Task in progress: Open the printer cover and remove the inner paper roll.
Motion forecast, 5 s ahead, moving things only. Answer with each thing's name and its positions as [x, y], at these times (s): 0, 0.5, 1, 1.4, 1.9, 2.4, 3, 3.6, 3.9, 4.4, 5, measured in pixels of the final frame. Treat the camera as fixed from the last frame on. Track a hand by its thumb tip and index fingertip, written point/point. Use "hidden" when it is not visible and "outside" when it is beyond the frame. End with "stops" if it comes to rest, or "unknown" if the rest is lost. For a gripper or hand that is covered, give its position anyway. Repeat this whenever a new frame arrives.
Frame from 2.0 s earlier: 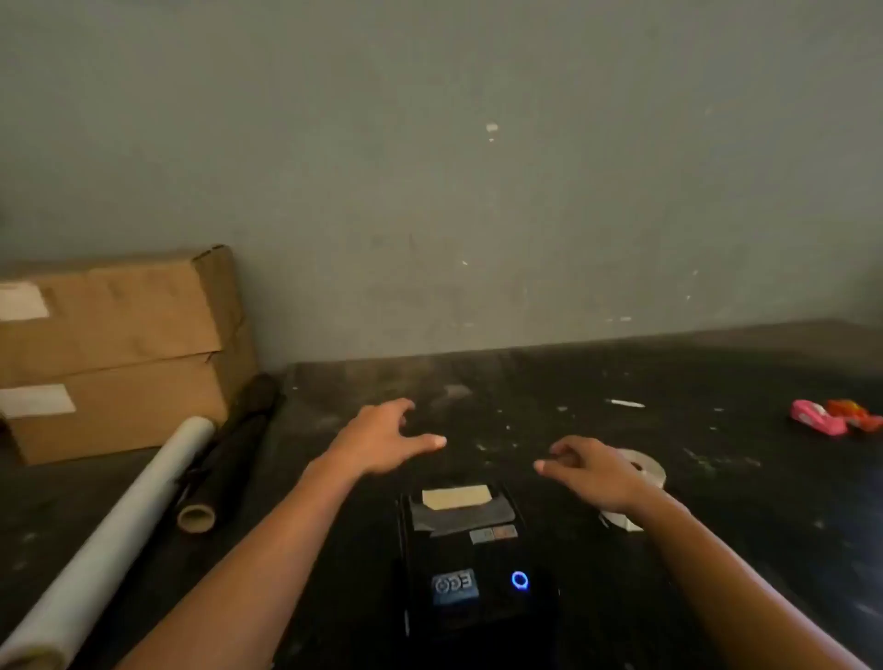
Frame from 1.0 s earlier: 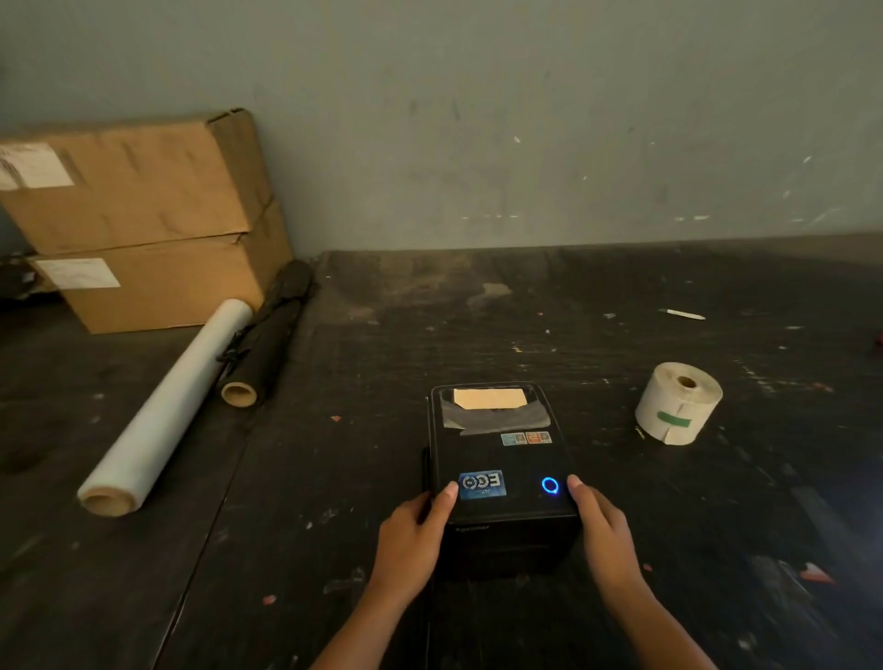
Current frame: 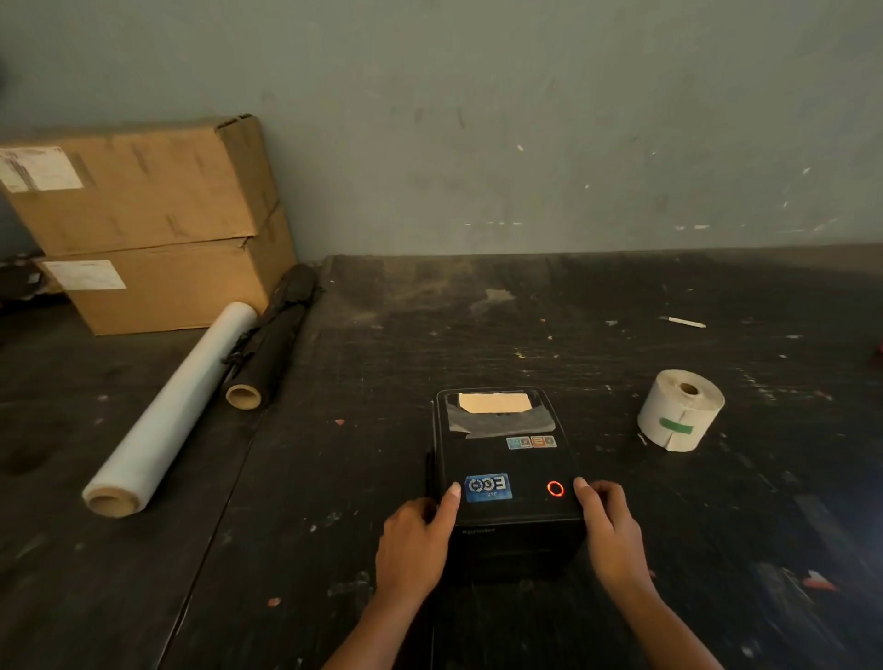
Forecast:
black label printer cover: [506, 457] [504, 454] [505, 426] [508, 365] [491, 338] stops
empty brown cardboard core: hidden hidden hidden [497, 441] [497, 441] [497, 441] [502, 439] [516, 406] [582, 421] [684, 467] [635, 480]
black roll holder spindle: hidden hidden hidden hidden hidden hidden hidden [477, 405] [534, 421] [623, 453] [664, 468]
black holder end plate: hidden hidden hidden hidden hidden hidden hidden [561, 403] [637, 411] [744, 460] [704, 523]
left hand: [456, 481]/[457, 518] [452, 472]/[434, 465] [454, 396]/[456, 406] [445, 306]/[448, 332] [464, 295]/[442, 304] [457, 287]/[438, 299] [476, 423]/[461, 403] [478, 394]/[472, 371] [539, 381]/[555, 387] [646, 436]/[629, 446] [610, 459]/[582, 470]
right hand: [577, 483]/[576, 487] [560, 473]/[588, 467] [548, 418]/[581, 405] [536, 358]/[570, 327] [529, 301]/[549, 298] [532, 292]/[541, 303] [515, 447]/[532, 409] [543, 421]/[551, 382] [632, 412]/[628, 384] [743, 448]/[729, 443] [694, 530]/[696, 510]

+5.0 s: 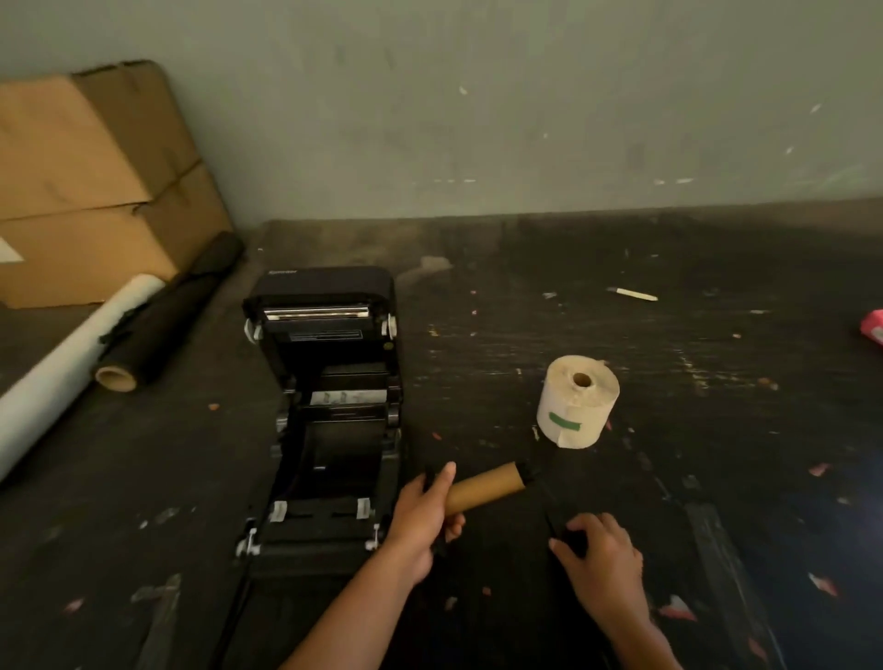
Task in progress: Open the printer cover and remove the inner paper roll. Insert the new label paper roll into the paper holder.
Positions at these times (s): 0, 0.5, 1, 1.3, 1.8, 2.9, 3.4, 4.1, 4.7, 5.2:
empty brown cardboard core: [484, 488] [498, 472] [608, 451] [595, 516] [609, 506] stops
black roll holder spindle: [524, 474] [474, 513] [493, 477] [501, 497] [554, 474] [503, 532] hidden hidden [569, 507] [569, 507]
black holder end plate: [559, 539] [581, 557] [581, 557] [581, 557] [581, 557] hidden hidden hidden hidden hidden
white label paper roll: [577, 402] [577, 402] [577, 402] [577, 402] [577, 402] [577, 402] [576, 403] [572, 390] [563, 396] [569, 434]
green tape strip: [564, 421] [564, 421] [564, 421] [564, 421] [564, 421] [564, 421] [565, 423] [576, 365] [578, 364] [594, 390]
left hand: [455, 464]/[441, 470] [476, 455]/[485, 470] [462, 462]/[457, 468] [468, 469]/[464, 473] [510, 446]/[512, 459] [460, 517]/[456, 519] [535, 425]/[511, 395] [581, 383]/[537, 353] [570, 359]/[529, 341] [574, 389]/[540, 379]
right hand: [551, 544]/[563, 520] [520, 454]/[526, 411] [648, 449]/[646, 437] [625, 529]/[637, 518] [568, 458]/[556, 461] [523, 515]/[523, 514] [585, 413]/[589, 372] [599, 363]/[601, 374] [604, 371]/[599, 382] [586, 401]/[578, 376]

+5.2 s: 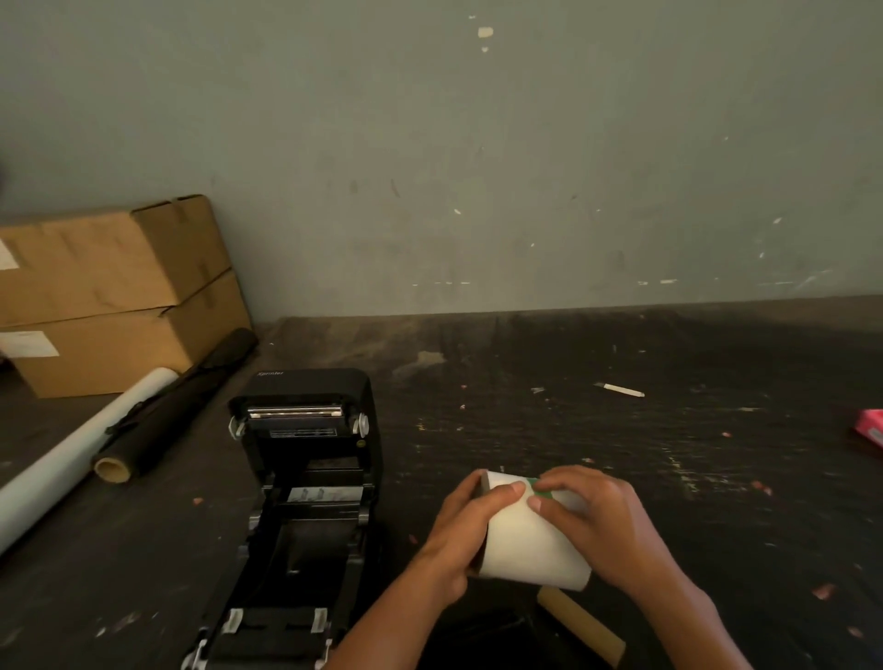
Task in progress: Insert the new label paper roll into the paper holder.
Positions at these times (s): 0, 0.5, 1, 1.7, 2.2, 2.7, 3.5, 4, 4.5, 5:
black roll holder spindle: [486, 626] [486, 626] [486, 626] [486, 626] [486, 626] [486, 626] [486, 626] [410, 639] [527, 449] [587, 469]
white label paper roll: [534, 533] [527, 548] [499, 559] [514, 560] [521, 514] [531, 480] [396, 499] [354, 527] [396, 500] [472, 504]
green tape strip: [541, 488] hidden hidden [631, 587] stops
left hand: [523, 487]/[500, 474] [522, 504]/[488, 481] [486, 517]/[474, 512] [517, 516]/[509, 494] [495, 455]/[481, 449] [500, 473]/[493, 500] [359, 477]/[383, 489] [312, 511]/[336, 513] [358, 482]/[380, 482] [441, 481]/[453, 476]
right hand: [531, 500]/[525, 473] [547, 484]/[542, 492] [621, 561]/[620, 556] [555, 517]/[555, 480] [537, 523]/[521, 512] [521, 500]/[529, 480] [459, 595]/[409, 581] [436, 633]/[421, 612] [539, 398]/[553, 400] [601, 410]/[613, 407]

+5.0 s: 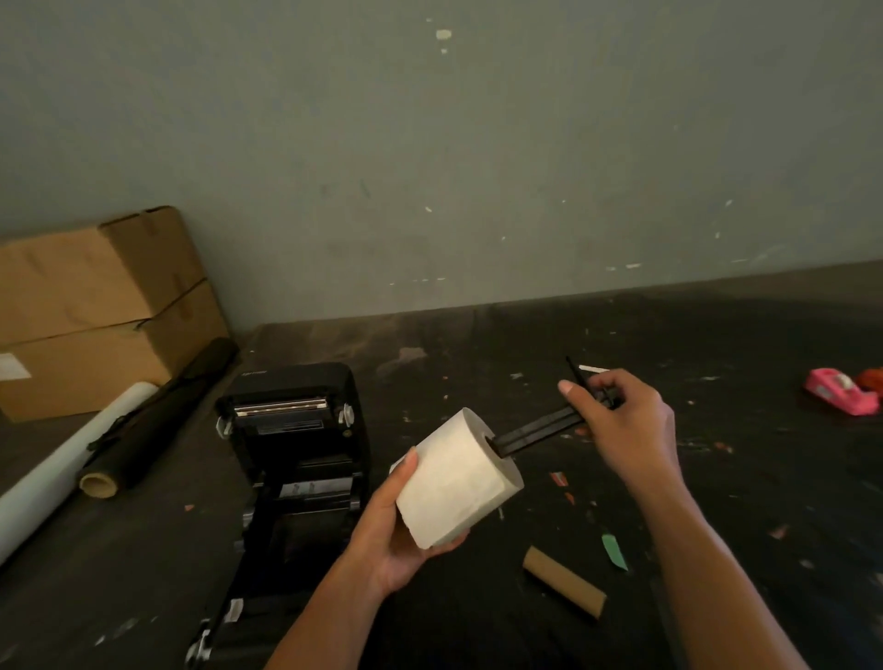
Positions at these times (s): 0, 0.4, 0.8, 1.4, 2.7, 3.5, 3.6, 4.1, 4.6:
black roll holder spindle: [548, 426] [558, 438] [553, 458] [638, 485] [563, 506] [504, 555] [486, 558] [346, 485] [246, 483]
black holder end plate: hidden hidden hidden hidden hidden [503, 646] [500, 607] [407, 472] [375, 480]
white label paper roll: [457, 479] [469, 493] [499, 498] [568, 505] [626, 535] [602, 581] [590, 586] [484, 504] [427, 490]
left hand: [426, 459]/[438, 457] [439, 468]/[455, 467] [475, 469]/[486, 465] [556, 475]/[549, 468] [532, 657]/[555, 613] outside/[507, 646] [494, 626]/[500, 597] [398, 485]/[417, 446] [364, 492]/[376, 443]
right hand: [568, 382]/[579, 379] [570, 397]/[584, 391] [545, 447]/[541, 439] [604, 487]/[601, 454] [659, 526]/[651, 517] [634, 577]/[630, 560] [624, 582]/[623, 566] [508, 494]/[518, 487] [422, 475]/[472, 465]

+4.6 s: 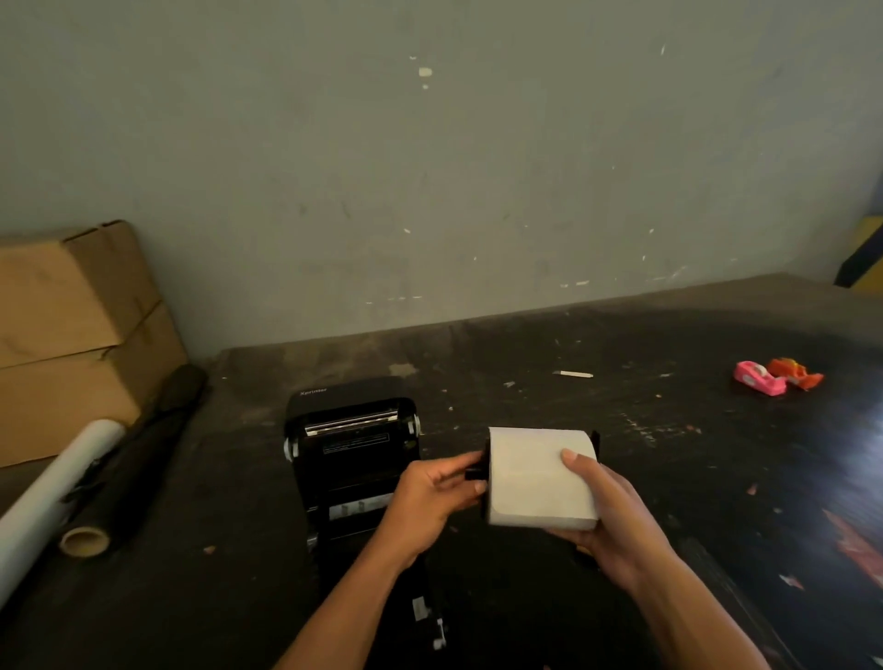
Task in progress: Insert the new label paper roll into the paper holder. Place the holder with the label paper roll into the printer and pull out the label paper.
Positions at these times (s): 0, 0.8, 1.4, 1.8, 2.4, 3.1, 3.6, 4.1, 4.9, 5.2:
black roll holder spindle: [477, 471] [452, 457] [371, 485] [365, 495] [370, 487] [397, 481] [401, 508] [417, 528] [417, 537] hidden
white label paper roll: [542, 478] [401, 481] [315, 515] [308, 523] [315, 512] [350, 505] [356, 527] [371, 544] [372, 556] [368, 556]
left hand: [480, 488]/[479, 443] [363, 486]/[372, 477] [272, 523]/[300, 509] [264, 532]/[296, 514] [275, 520]/[300, 502] [315, 502]/[334, 508] [327, 526]/[338, 520] [346, 539]/[344, 516] [345, 552]/[330, 526] [348, 555]/[325, 534]
right hand: [560, 460]/[562, 454] [460, 447]/[446, 437] [381, 474]/[362, 469] [370, 494]/[362, 474] [370, 482]/[362, 461] [400, 489]/[389, 468] [406, 513]/[394, 492] [417, 535]/[408, 513] [418, 546]/[405, 521] [407, 547]/[406, 550]

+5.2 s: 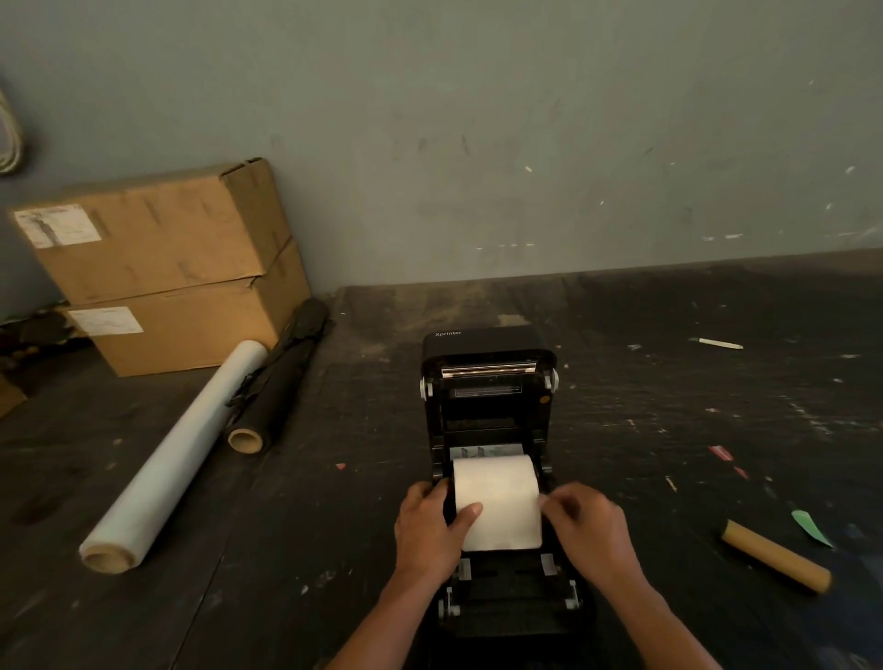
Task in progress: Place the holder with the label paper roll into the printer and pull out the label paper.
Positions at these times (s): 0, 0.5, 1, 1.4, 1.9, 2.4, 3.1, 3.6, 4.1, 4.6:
left hand: [477, 499]/[451, 474] [478, 512]/[460, 516] [470, 538]/[468, 549] [471, 538]/[468, 551] [475, 548]/[466, 554] [476, 546]/[470, 553] [471, 550]/[465, 543] [470, 553]/[460, 532] [471, 550]/[450, 542] [489, 576]/[488, 543]
right hand: [538, 502]/[538, 506] [527, 533]/[536, 544] [536, 543]/[536, 547] [536, 538]/[534, 542] [534, 538]/[535, 550] [533, 543]/[541, 535] [533, 540]/[539, 546] [528, 551]/[543, 529] [518, 569]/[510, 560] [515, 579]/[507, 572]

